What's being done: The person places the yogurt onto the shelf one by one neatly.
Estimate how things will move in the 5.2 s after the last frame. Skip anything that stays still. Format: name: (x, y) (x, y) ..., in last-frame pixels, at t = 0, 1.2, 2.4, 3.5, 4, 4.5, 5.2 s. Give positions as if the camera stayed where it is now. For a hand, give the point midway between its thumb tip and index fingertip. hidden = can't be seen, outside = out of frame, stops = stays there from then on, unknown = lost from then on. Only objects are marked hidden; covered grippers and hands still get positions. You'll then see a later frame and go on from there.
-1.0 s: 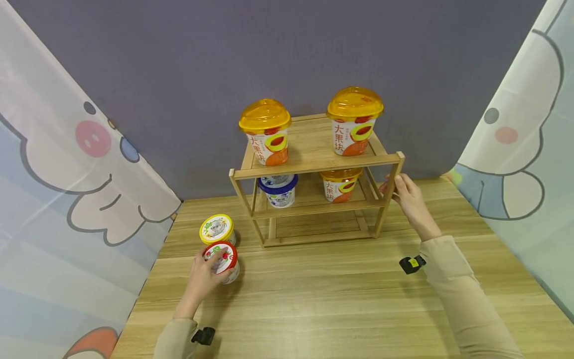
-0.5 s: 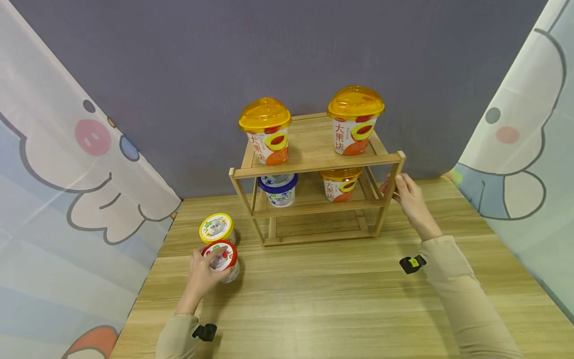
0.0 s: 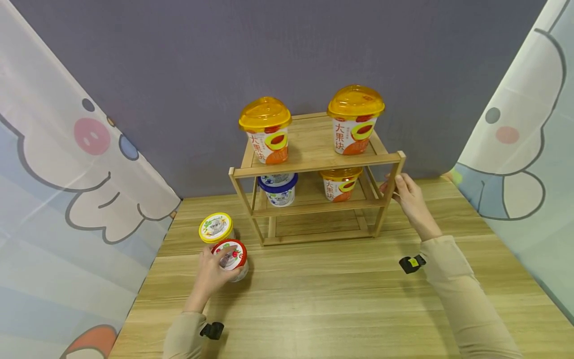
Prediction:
red-lidded yogurt cup: (231, 259) (245, 254) (249, 254) (248, 255) (249, 254) (257, 252) (284, 246)
left hand: (235, 264) (243, 252) (252, 260) (251, 262) (251, 261) (260, 259) (290, 252)

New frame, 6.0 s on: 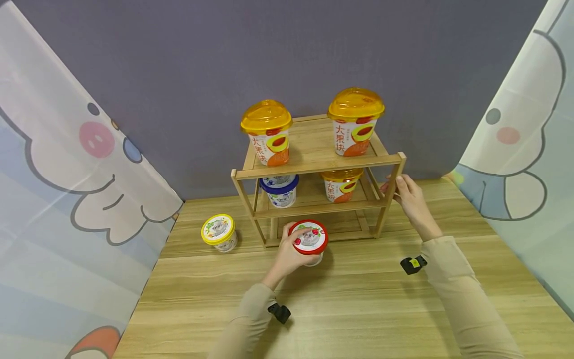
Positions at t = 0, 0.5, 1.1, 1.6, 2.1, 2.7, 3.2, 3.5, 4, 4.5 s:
red-lidded yogurt cup: (309, 241) (319, 237) (331, 232) (338, 228) (340, 227) (342, 224) stops
left hand: (316, 247) (328, 241) (341, 234) (347, 230) (350, 227) (349, 218) (343, 223) (343, 222) (343, 218) (343, 216)

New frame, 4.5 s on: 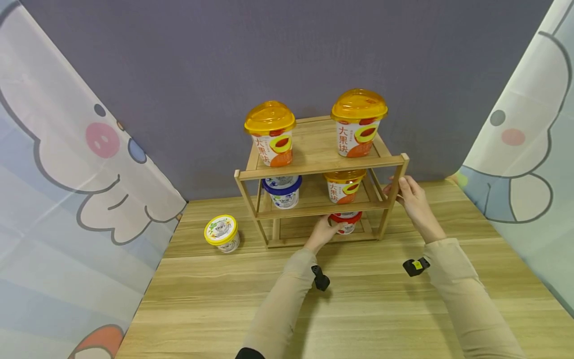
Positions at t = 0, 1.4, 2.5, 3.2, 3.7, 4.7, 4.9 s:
left hand: (346, 217) (331, 219) (316, 238) (291, 248) (264, 248) (226, 236) (225, 234)

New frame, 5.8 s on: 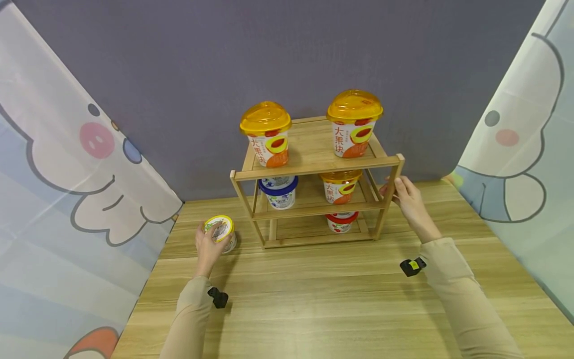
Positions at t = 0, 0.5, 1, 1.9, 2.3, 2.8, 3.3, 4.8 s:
yellow-lidded yogurt cup: (220, 234) (220, 234) (219, 234) (220, 233) (223, 232) (228, 235) (236, 241) (275, 244)
left hand: (222, 233) (222, 233) (222, 233) (223, 233) (226, 234) (232, 239) (242, 246) (284, 251)

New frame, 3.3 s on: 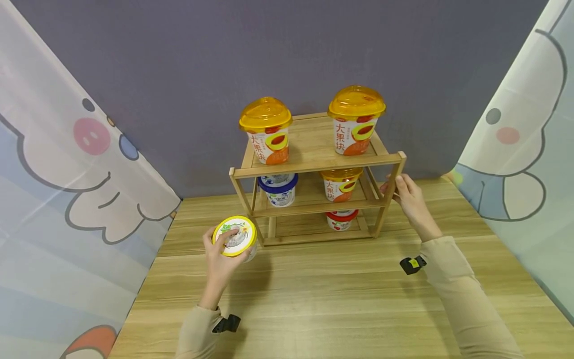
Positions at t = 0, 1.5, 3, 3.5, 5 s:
yellow-lidded yogurt cup: (236, 239) (275, 243) (287, 231) (289, 228) (289, 223)
left hand: (241, 244) (284, 250) (295, 233) (295, 228) (289, 214)

